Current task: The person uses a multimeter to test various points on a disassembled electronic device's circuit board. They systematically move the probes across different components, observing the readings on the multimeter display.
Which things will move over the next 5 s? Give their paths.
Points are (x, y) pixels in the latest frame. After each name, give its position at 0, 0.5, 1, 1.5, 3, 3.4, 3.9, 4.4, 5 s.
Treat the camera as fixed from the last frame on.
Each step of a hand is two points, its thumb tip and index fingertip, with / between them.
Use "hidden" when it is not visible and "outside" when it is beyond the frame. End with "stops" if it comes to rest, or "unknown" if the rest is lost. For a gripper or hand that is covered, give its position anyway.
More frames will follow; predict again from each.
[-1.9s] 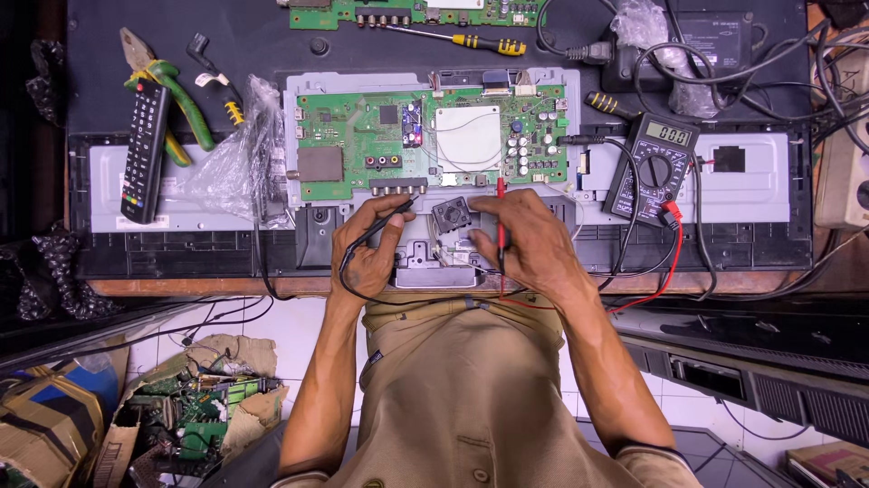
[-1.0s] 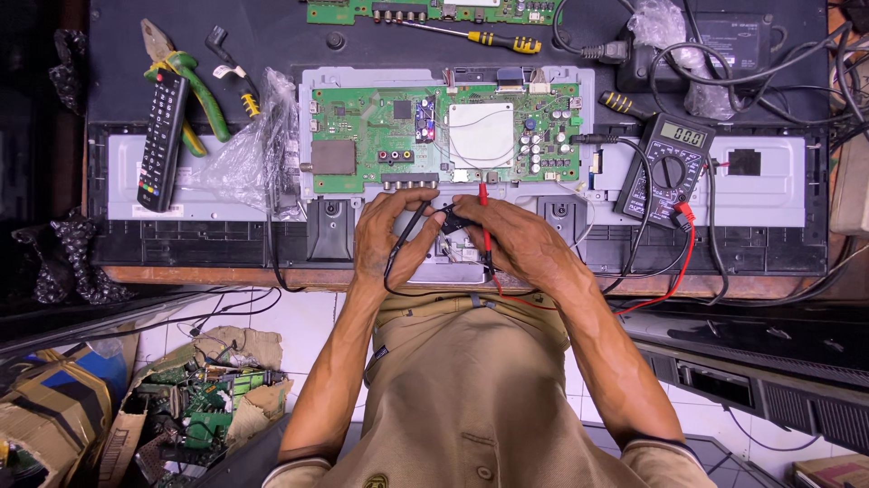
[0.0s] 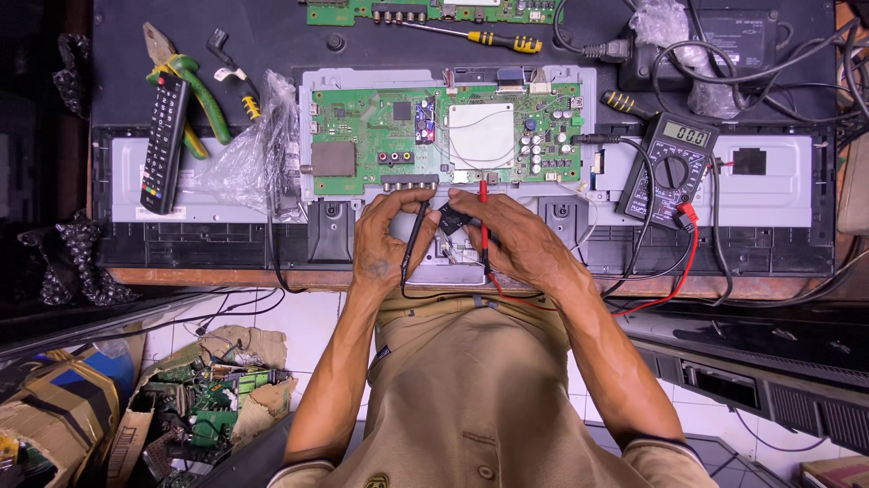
left hand: (436, 214)/(432, 194) (435, 213)/(433, 194) (431, 217)/(433, 196) (431, 218)/(435, 197) (445, 222)/(453, 207) stops

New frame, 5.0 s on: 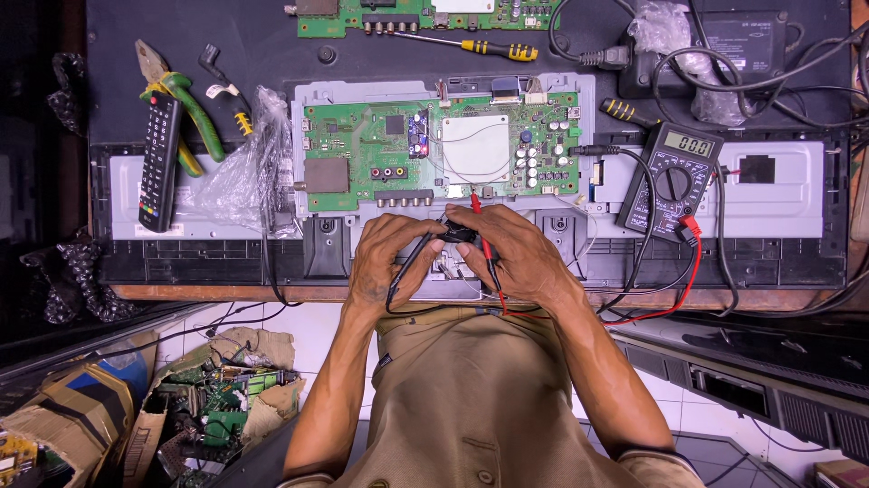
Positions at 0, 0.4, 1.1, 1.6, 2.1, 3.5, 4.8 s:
red multimeter probe: (481, 225) (481, 224) (489, 213) (481, 167) (466, 159) stops
black multimeter probe: (414, 253) (416, 253) (405, 235) (389, 229) (413, 214) stops
left hand: (439, 242)/(443, 228) (440, 240)/(444, 228) (418, 228)/(422, 207) (413, 222)/(419, 208) (435, 206)/(441, 201) stops
right hand: (460, 245)/(445, 215) (460, 244)/(447, 215) (481, 225)/(457, 195) (466, 167)/(457, 134) (444, 158)/(437, 149) stops

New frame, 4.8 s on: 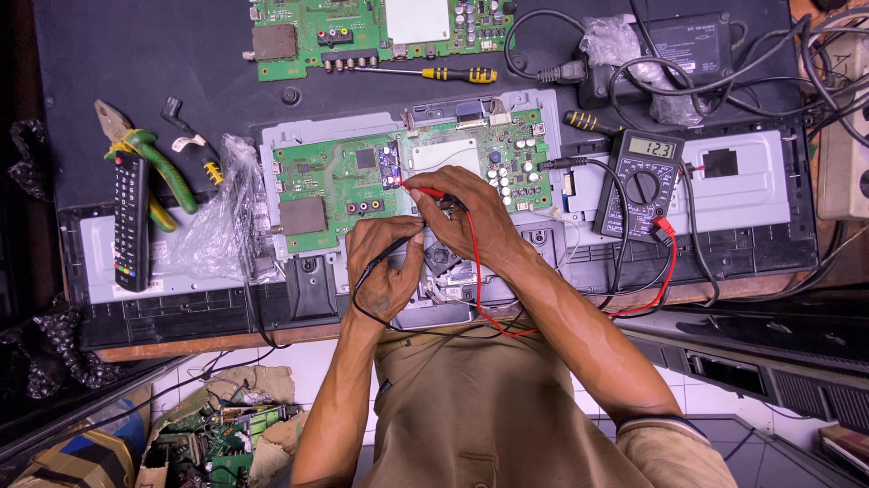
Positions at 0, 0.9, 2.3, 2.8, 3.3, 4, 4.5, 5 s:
red multimeter probe: (432, 192) (432, 193) (430, 193) (539, 159) (526, 181) (524, 181) (525, 181) (561, 159)
right hand: (415, 190)/(405, 184) (414, 190)/(405, 184) (416, 192)/(405, 185) (514, 161)/(507, 155) (506, 174)/(500, 171) (504, 173)/(497, 169) (504, 173)/(498, 168) (541, 152)/(534, 145)

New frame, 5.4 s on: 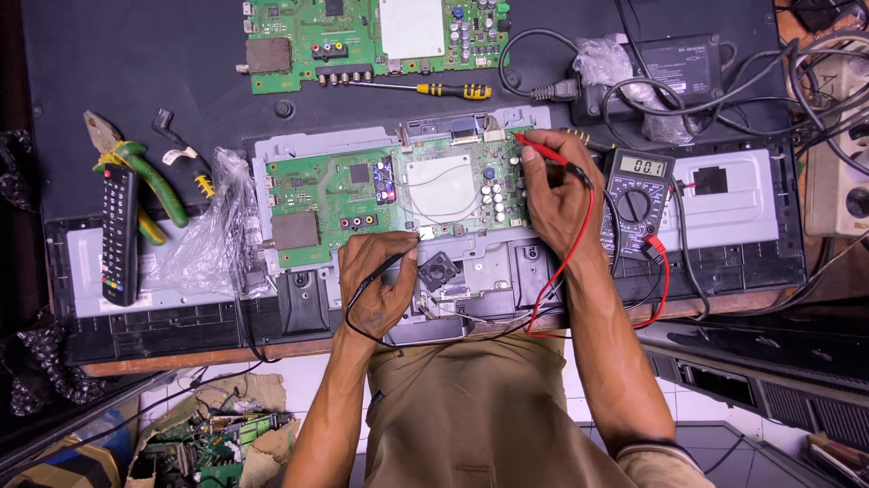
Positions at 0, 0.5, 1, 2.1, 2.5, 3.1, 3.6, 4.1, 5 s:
right hand: (531, 148)/(529, 139) (519, 150)/(516, 143) (517, 154)/(514, 150) (516, 153)/(512, 150) (515, 153)/(510, 149) (516, 151)/(511, 148) (517, 152)/(511, 148) (541, 150)/(534, 149) (530, 151)/(526, 145)

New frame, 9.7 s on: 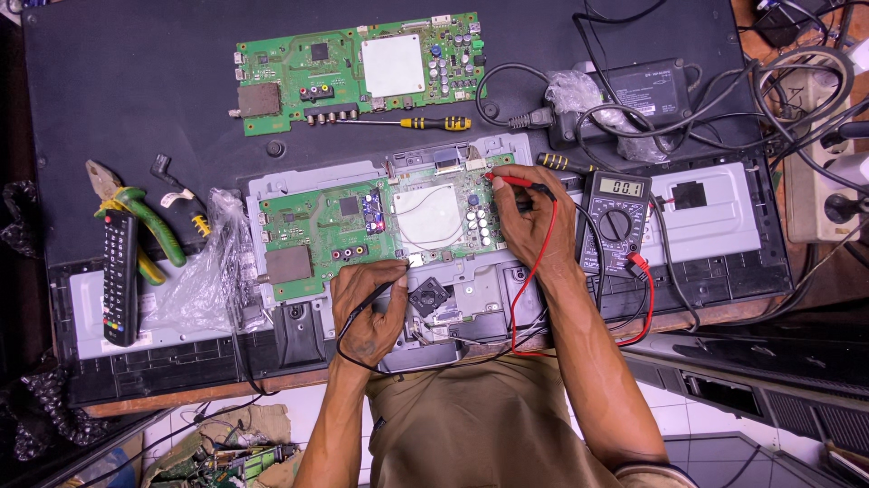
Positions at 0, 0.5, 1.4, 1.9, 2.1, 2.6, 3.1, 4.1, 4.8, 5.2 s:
red multimeter probe: (517, 182) (541, 174) (546, 174) (540, 176) (537, 177) stops
right hand: (495, 182)/(492, 175) (521, 171)/(517, 167) (527, 173)/(523, 170) (520, 174)/(515, 171) (514, 179)/(510, 174) stops

